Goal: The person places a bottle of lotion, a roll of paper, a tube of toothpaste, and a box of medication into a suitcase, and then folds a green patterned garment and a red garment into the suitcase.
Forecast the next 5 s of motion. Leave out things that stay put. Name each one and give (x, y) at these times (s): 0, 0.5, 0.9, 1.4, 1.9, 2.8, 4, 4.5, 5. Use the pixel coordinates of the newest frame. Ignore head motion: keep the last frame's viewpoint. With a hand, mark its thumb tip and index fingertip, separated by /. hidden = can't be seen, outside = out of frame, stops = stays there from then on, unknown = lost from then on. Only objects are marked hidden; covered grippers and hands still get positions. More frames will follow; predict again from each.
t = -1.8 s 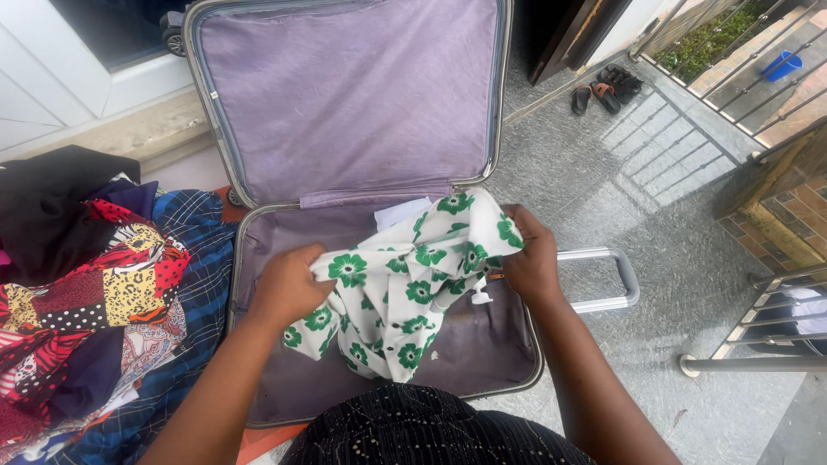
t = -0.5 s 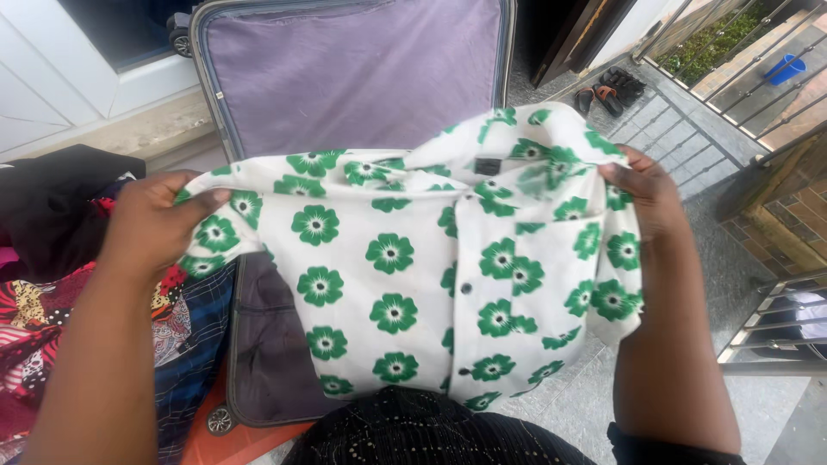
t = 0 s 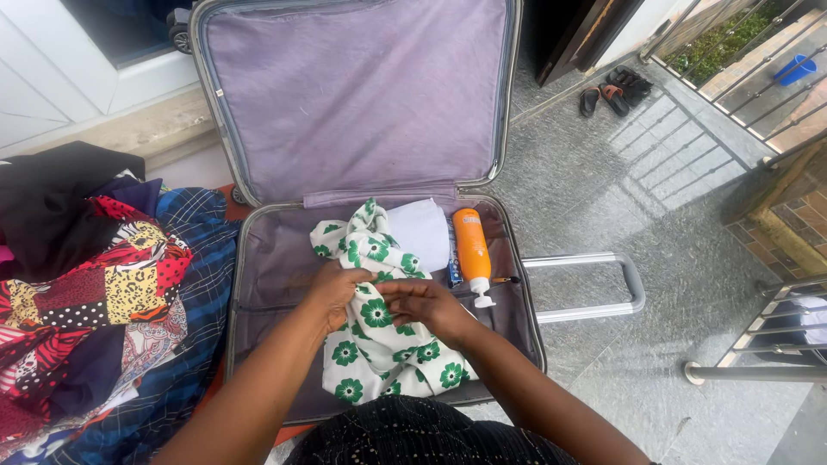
white shirt with green flowers: (381, 323) (420, 328) (397, 297) (401, 281) (398, 295) (402, 267) (383, 295) (392, 289) (422, 294)
left hand: (374, 267)/(382, 266) (405, 326)/(426, 315) (200, 314)/(205, 283) (228, 196)/(237, 211) (317, 276)/(309, 283) (344, 380)/(343, 375) (342, 281)/(331, 261) (398, 207)/(395, 206) (380, 221)/(375, 210)
right hand: (400, 305)/(385, 294) (426, 282)/(409, 271) (572, 278)/(563, 249) (514, 190)/(516, 179) (463, 243)/(470, 247) (374, 294)/(383, 294) (364, 201)/(365, 198) (416, 211)/(412, 206) (491, 203)/(495, 204)

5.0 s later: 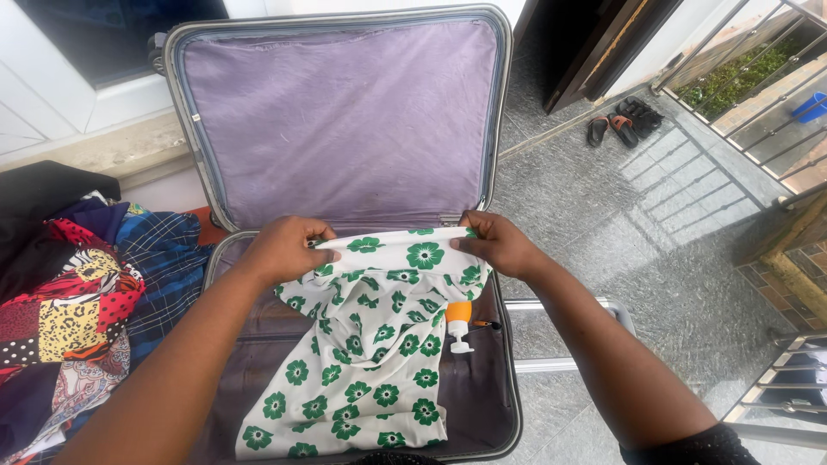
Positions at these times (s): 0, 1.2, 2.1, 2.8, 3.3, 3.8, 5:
white shirt with green flowers: (368, 342) (357, 308) (361, 308) (365, 301) (364, 288) (379, 293) (370, 300)
left hand: (331, 260)/(328, 248) (309, 233)/(306, 228) (326, 206)/(336, 200) (344, 246)/(343, 246) (295, 178)/(296, 179) (290, 199)/(286, 199) (302, 329)/(279, 323)
right hand: (450, 248)/(456, 248) (454, 229)/(438, 222) (429, 222)/(434, 214) (415, 228)/(439, 212) (470, 219)/(471, 221) (487, 208)/(500, 213) (313, 204)/(312, 192)

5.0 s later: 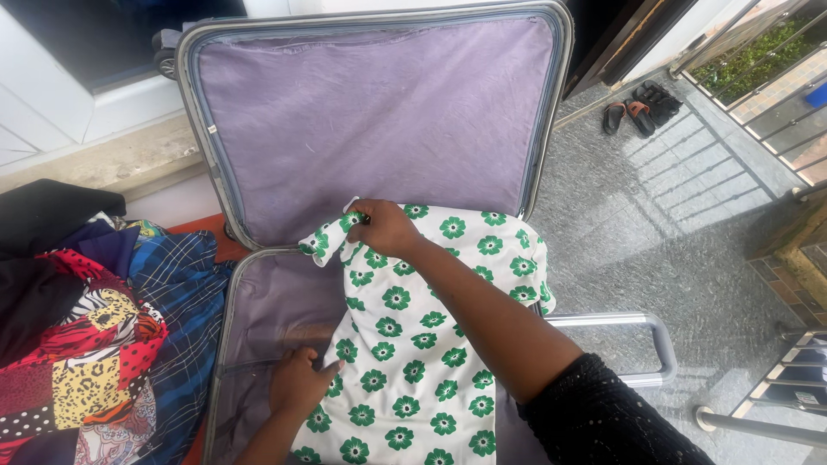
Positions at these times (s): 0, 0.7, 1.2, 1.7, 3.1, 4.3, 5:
white shirt with green flowers: (416, 336) (445, 337) (451, 343) (455, 353) (447, 331) (456, 334) (464, 339)
left hand: (340, 365)/(313, 357) (376, 451)/(371, 430) outside/(456, 459) (418, 441)/(414, 439) (429, 271)/(433, 252) (465, 259)/(461, 246) (493, 218)/(498, 234)
right hand: (354, 235)/(350, 219) (468, 218)/(455, 210) (489, 235)/(471, 228) (477, 266)/(485, 238) (513, 229)/(511, 229) (557, 266)/(571, 261) (502, 252)/(503, 244)

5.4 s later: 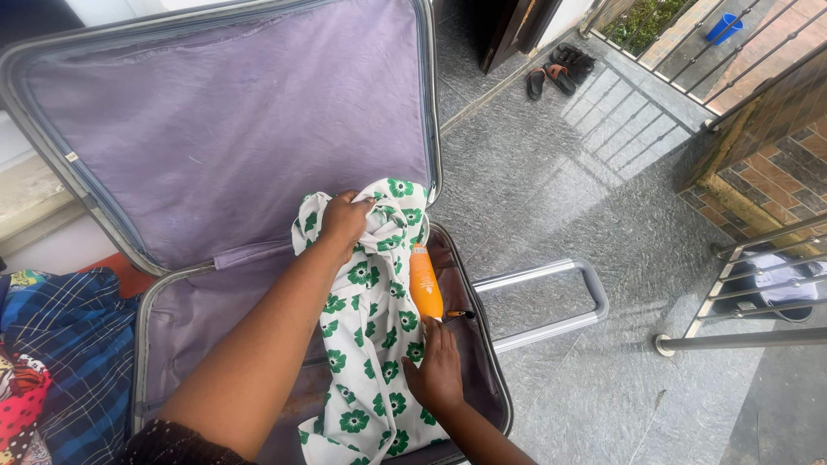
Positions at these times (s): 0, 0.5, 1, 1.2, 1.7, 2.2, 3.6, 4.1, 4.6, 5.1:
white shirt with green flowers: (366, 323) (351, 319) (351, 313) (349, 318) (349, 323) (347, 317) (348, 293) (354, 323) stops
left hand: (372, 200)/(375, 200) (313, 194)/(325, 193) (282, 201)/(290, 208) (277, 210)/(283, 206) (287, 231)/(250, 239) (257, 230)/(252, 229) (349, 326)/(368, 312) (332, 312)/(337, 299) (337, 324)/(338, 319) (337, 349)/(348, 338)
right hand: (405, 353)/(431, 307) (393, 372)/(399, 365) (355, 454)/(334, 396) (347, 420)/(342, 408) (376, 234)/(382, 204) (364, 197)/(358, 186) (358, 240)/(352, 218) (356, 228)/(363, 233) (381, 223)/(379, 226) (363, 251)/(378, 218)

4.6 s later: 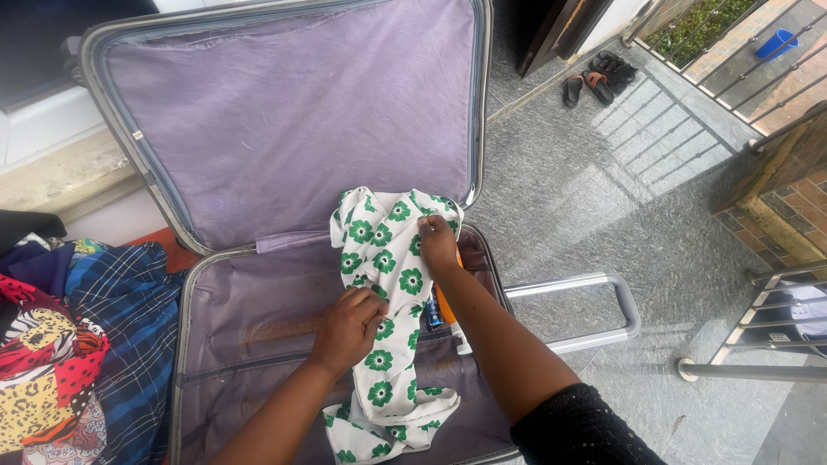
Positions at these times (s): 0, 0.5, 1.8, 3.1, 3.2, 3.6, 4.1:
white shirt with green flowers: (394, 316) (394, 321) (400, 321) (393, 272) (392, 270) (393, 265) (388, 263)
left hand: (381, 318)/(383, 313) (376, 342)/(388, 332) (393, 413)/(405, 420) (398, 312)/(398, 308) (391, 305)/(393, 304) (400, 324)/(394, 306) (390, 304)/(391, 306)
right hand: (421, 222)/(418, 226) (410, 249)/(428, 218) outside/(403, 435) (407, 189)/(407, 186) (411, 179)/(415, 179) (397, 208)/(392, 180) (384, 218)/(386, 217)

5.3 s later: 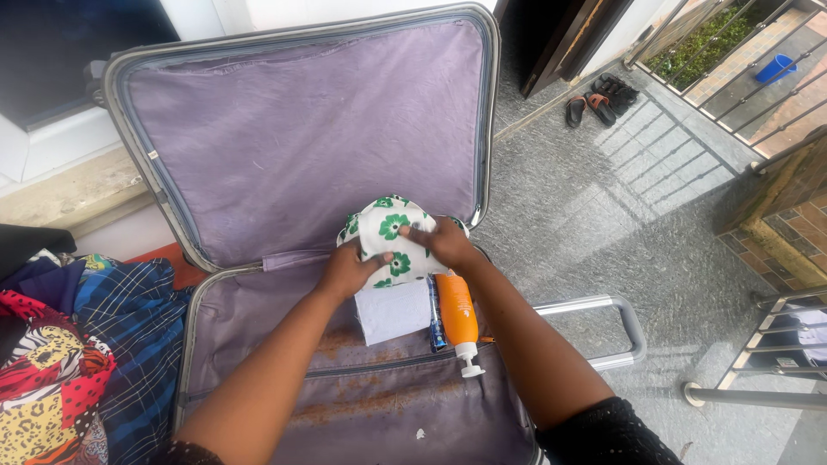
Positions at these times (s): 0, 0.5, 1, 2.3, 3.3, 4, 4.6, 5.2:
white shirt with green flowers: (390, 239) (392, 238) (399, 239) (263, 315) (253, 325) (240, 321) stops
left hand: (394, 257)/(384, 250) (376, 222)/(345, 224) (386, 232)/(384, 243) (230, 315)/(239, 320) (268, 403)/(248, 316) outside/(220, 397) outside outside
right hand: (399, 242)/(411, 248) (406, 241)/(419, 235) (408, 234)/(445, 231) (287, 314)/(283, 309) (282, 382)/(275, 310) outside/(262, 362) outside outside

